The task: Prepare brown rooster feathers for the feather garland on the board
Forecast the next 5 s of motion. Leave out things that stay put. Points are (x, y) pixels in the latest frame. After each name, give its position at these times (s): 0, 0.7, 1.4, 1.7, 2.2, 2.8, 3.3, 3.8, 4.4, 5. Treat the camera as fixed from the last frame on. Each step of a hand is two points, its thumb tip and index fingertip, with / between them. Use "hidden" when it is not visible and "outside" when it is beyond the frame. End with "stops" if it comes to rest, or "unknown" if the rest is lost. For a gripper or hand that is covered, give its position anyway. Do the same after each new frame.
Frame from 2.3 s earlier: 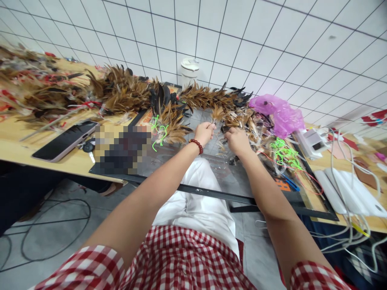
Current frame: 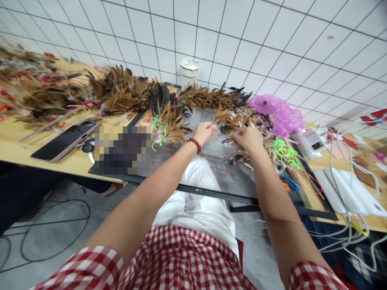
small bunch of brown feathers: (220, 118) (211, 112) (208, 111) (207, 111) (212, 114) (223, 123) (219, 116) (216, 114) (210, 111) (224, 122)
left hand: (216, 127)/(217, 132) (210, 124)/(213, 127) (209, 122)/(211, 125) (208, 122)/(211, 125) (213, 124)/(214, 128) (220, 133)/(221, 137) (220, 126)/(220, 129) (219, 124)/(218, 127) (213, 120)/(213, 123) (218, 128)/(217, 132)
right hand: (231, 135)/(236, 139) (235, 142)/(230, 140) (233, 128)/(231, 125) (241, 127)/(236, 119) (227, 135)/(224, 136) (224, 131)/(222, 128) (223, 130)/(224, 120) (223, 130)/(222, 130) (227, 130)/(225, 131) (222, 133)/(221, 134)

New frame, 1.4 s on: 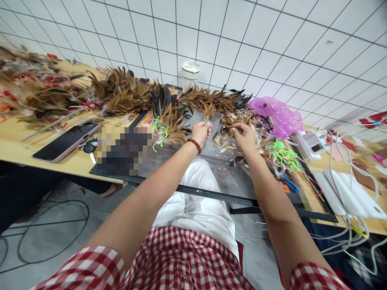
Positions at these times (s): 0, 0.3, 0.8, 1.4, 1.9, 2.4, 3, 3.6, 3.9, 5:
small bunch of brown feathers: (209, 113) (208, 112) (213, 116) (224, 125) (220, 117) (217, 116) (211, 113) (224, 124) (227, 126) (222, 119)
left hand: (210, 124)/(212, 127) (209, 124)/(212, 126) (214, 126)/(215, 130) (221, 134)/(221, 138) (221, 128)/(221, 130) (219, 126)/(218, 128) (214, 122)/(214, 125) (218, 130)/(218, 134) (221, 133)/(219, 137) (219, 128)/(219, 132)
right hand: (234, 129)/(232, 127) (242, 129)/(236, 121) (228, 137)/(225, 137) (224, 133)/(222, 130) (224, 132)/(224, 121) (224, 132)/(223, 131) (227, 132)/(225, 133) (223, 135)/(222, 135) (223, 135)/(222, 135) (226, 128)/(228, 127)

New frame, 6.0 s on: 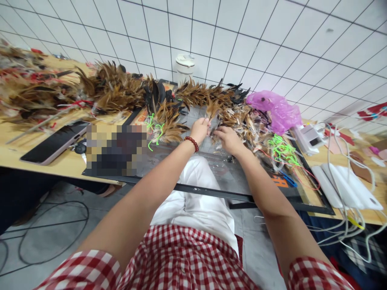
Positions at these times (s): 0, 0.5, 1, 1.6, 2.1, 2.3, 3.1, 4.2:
small bunch of brown feathers: (212, 110) (207, 109) (206, 108) (225, 120) (218, 115) (219, 116) (221, 120) (227, 116)
left hand: (208, 119)/(210, 125) (205, 118)/(207, 123) (204, 117)/(206, 122) (220, 127)/(218, 132) (215, 123)/(214, 128) (216, 124)/(215, 129) (220, 128)/(218, 132) (224, 122)/(223, 122)
right hand: (220, 136)/(214, 133) (218, 137)/(220, 133) (220, 130)/(219, 131) (229, 129)/(227, 131) (218, 131)/(218, 126) (219, 126)/(219, 125) (218, 128)/(217, 127) (224, 127)/(222, 131)

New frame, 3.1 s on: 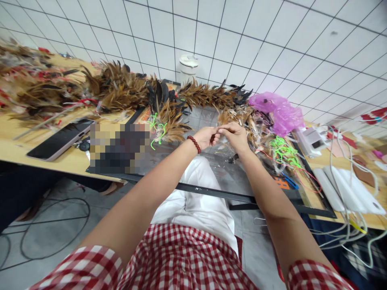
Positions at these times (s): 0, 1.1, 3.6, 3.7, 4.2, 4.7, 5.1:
small bunch of brown feathers: (224, 121) (229, 117) (206, 125) (207, 124) (204, 128) (208, 127) (215, 132)
left hand: (222, 128)/(220, 132) (227, 122)/(225, 123) (204, 110)/(207, 115) (206, 110)/(208, 115) (206, 112)/(205, 117) (214, 118)/(212, 124) (221, 128)/(219, 132)

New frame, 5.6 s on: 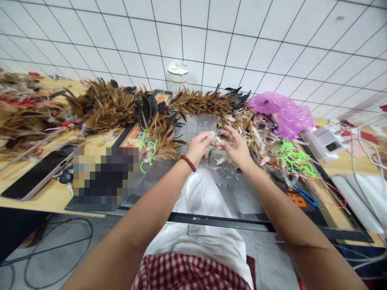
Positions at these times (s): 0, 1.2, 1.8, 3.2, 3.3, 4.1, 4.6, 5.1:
small bunch of brown feathers: (212, 144) (212, 149) (213, 145) (201, 141) (202, 141) (204, 139) (211, 139) (212, 140)
left hand: (217, 136)/(216, 139) (219, 135)/(222, 141) (220, 138)/(217, 146) (203, 128)/(205, 135) (205, 128)/(206, 136) (208, 129)/(209, 137) (215, 134)/(215, 140) (214, 133)/(214, 139)
right hand: (218, 141)/(222, 126) (214, 142)/(215, 150) (222, 138)/(220, 137) (212, 160)/(217, 159) (214, 154)/(214, 155) (222, 139)/(222, 137) (222, 136)/(222, 132) (218, 138)/(219, 143)

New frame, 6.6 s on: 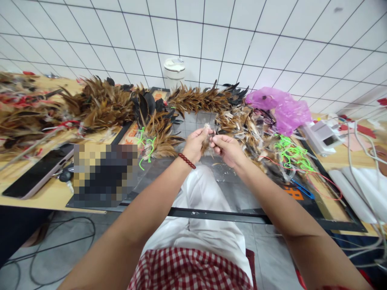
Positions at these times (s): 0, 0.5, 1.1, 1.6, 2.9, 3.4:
small bunch of brown feathers: (206, 141) (209, 144) (208, 145) (211, 147) (212, 142) (208, 141)
left hand: (211, 127)/(211, 133) (217, 130)/(221, 136) (216, 129)/(214, 137) (222, 135)/(218, 144) (216, 131)/(217, 137) (214, 129)/(213, 137)
right hand: (213, 138)/(212, 141) (213, 137)/(214, 143) (222, 132)/(219, 124) (220, 136)/(217, 132) (216, 135)/(218, 139) (214, 143)/(209, 138)

